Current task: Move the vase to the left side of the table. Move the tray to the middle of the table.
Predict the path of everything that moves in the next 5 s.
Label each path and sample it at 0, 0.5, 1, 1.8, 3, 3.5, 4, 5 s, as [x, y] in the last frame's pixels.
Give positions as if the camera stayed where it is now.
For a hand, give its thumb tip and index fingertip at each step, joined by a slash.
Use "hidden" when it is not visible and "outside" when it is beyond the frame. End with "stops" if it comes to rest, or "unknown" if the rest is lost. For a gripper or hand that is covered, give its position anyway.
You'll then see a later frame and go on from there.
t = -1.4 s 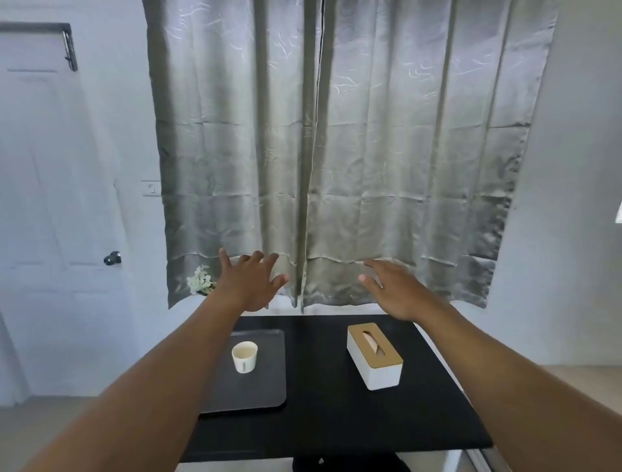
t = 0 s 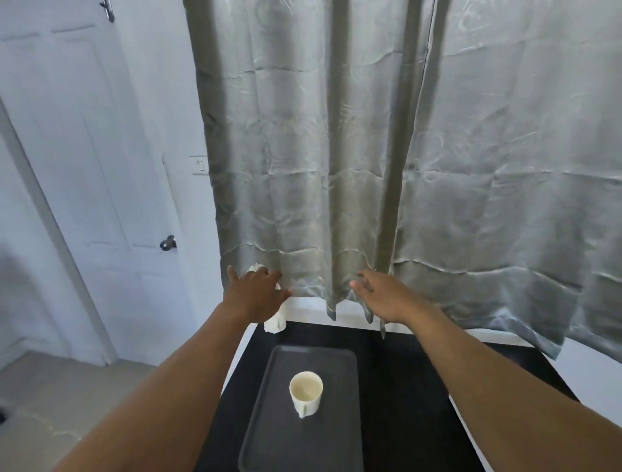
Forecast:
dark gray tray: [307, 407] [307, 407] [307, 407] [309, 409] [317, 398] [325, 378] [331, 369] [331, 354]
cream mug: [306, 393] [306, 393] [306, 393] [306, 394] [313, 383] [325, 367] [335, 361] [332, 350]
left hand: [290, 286]/[281, 276] [296, 283]/[288, 276] [264, 348]/[252, 344] [272, 459]/[237, 468] [265, 433]/[247, 433] [263, 374]/[256, 377] [276, 350]/[277, 349] [292, 331]/[291, 332]
right hand: [352, 279]/[356, 270] [344, 267]/[344, 266] [308, 302]/[307, 298] [298, 350]/[294, 341] [339, 344]/[337, 341] [374, 353]/[374, 355] [390, 361]/[387, 366] [378, 351]/[379, 358]

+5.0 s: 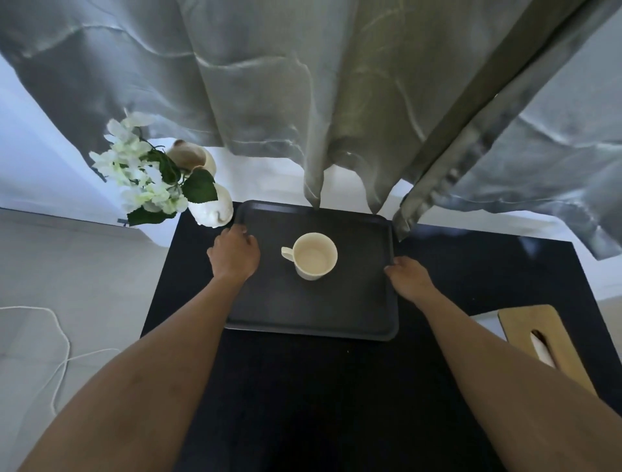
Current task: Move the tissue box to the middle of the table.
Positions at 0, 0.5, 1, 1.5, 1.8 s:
white tissue box with wooden lid: [535, 350] [535, 350] [535, 350] [529, 373] [532, 372]
left hand: [247, 236]/[244, 231] [374, 233]/[366, 235] [569, 337]/[547, 312] [558, 340]/[539, 302] [546, 333]/[529, 316]
right hand: [388, 267]/[385, 274] [486, 282]/[478, 295] outside [576, 406]/[594, 429] [581, 402]/[600, 423]

